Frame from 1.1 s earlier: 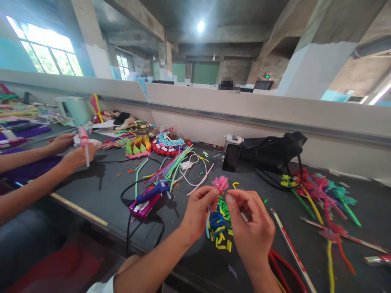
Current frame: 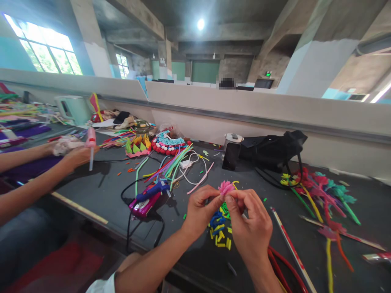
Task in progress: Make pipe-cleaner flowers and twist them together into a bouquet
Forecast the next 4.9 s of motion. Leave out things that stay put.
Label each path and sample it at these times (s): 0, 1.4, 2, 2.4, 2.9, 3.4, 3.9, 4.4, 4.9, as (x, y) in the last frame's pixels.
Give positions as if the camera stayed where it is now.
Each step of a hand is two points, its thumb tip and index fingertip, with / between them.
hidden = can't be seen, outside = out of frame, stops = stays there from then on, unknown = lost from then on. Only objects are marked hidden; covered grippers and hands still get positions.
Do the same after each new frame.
pink flower with blue stem: (225, 190) (224, 190) (217, 187) (217, 186) (221, 188) (224, 193) (224, 192) (219, 187) (218, 186)
left hand: (226, 198)/(226, 200) (226, 198)/(228, 204) (219, 192)/(219, 195) (217, 191)/(218, 194) (222, 195)/(222, 200) (226, 200)/(225, 202) (225, 199)/(225, 202) (219, 193)/(221, 199) (219, 192)/(221, 196)
right hand: (230, 196)/(228, 202) (229, 195)/(227, 198) (230, 193)/(230, 190) (224, 195)/(222, 193) (226, 195)/(225, 192) (230, 197)/(227, 199) (231, 195)/(228, 198) (221, 197)/(220, 195) (223, 196)/(223, 194)

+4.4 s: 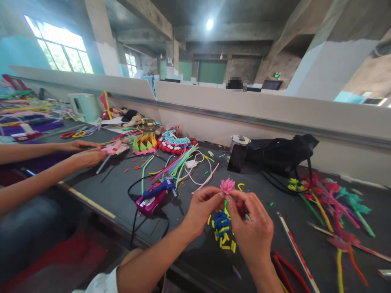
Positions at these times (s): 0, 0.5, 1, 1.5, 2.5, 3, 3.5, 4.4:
right hand: (229, 198)/(228, 196) (231, 197)/(230, 195) (230, 198)/(229, 195) (230, 199)/(228, 198) (232, 198)/(230, 201) (232, 199)/(232, 204) (233, 199)/(233, 205) (231, 198)/(229, 197)

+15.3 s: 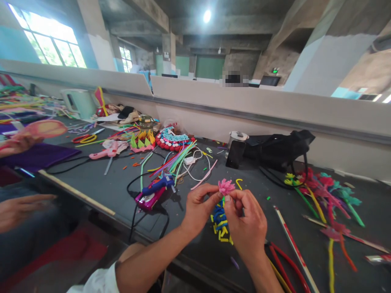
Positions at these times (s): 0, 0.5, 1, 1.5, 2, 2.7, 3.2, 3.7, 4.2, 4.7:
pink flower with blue stem: (225, 188) (225, 188) (221, 202) outside outside hidden outside (243, 273) (310, 230) (325, 243)
left hand: (224, 195)/(224, 192) (224, 196)/(225, 193) (220, 206)/(221, 202) (222, 274)/(228, 280) outside outside (230, 292)/(231, 291) (244, 249)/(243, 254) (229, 182)/(229, 182) (219, 180)/(221, 180)
right hand: (229, 197)/(228, 201) (230, 196)/(229, 200) (236, 214)/(237, 208) outside/(228, 285) outside outside outside outside (304, 243)/(287, 242) (351, 245)/(354, 249)

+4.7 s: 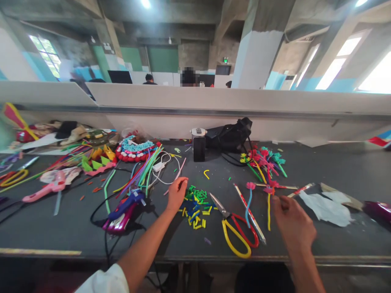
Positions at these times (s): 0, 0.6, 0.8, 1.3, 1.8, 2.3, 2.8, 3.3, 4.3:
pink flower with blue stem: (249, 203) (249, 203) (249, 203) (249, 203) (249, 203) (249, 203) (249, 203) (249, 203) (215, 194)
red flower with orange stem: (272, 191) (274, 190) (250, 180) (194, 190) (192, 197) (182, 191) (190, 192) (249, 202) (244, 201)
pink flower with yellow stem: (269, 205) (269, 205) (269, 205) (269, 205) (269, 205) (269, 205) (269, 205) (269, 205) (221, 188)
left hand: (186, 182)/(188, 181) (187, 182)/(189, 181) (188, 182)/(190, 181) (183, 181)/(188, 178) (184, 181)/(190, 180) (174, 173)/(178, 173) (184, 181)/(194, 181) (187, 181)/(195, 179) (187, 183)/(194, 181)
right hand: (273, 198)/(277, 199) (276, 200)/(273, 198) (258, 202)/(256, 196) (201, 207)/(200, 201) (197, 210)/(197, 205) (206, 219)/(202, 217) (198, 205)/(195, 213) (252, 207)/(254, 211) (225, 195)/(225, 200)

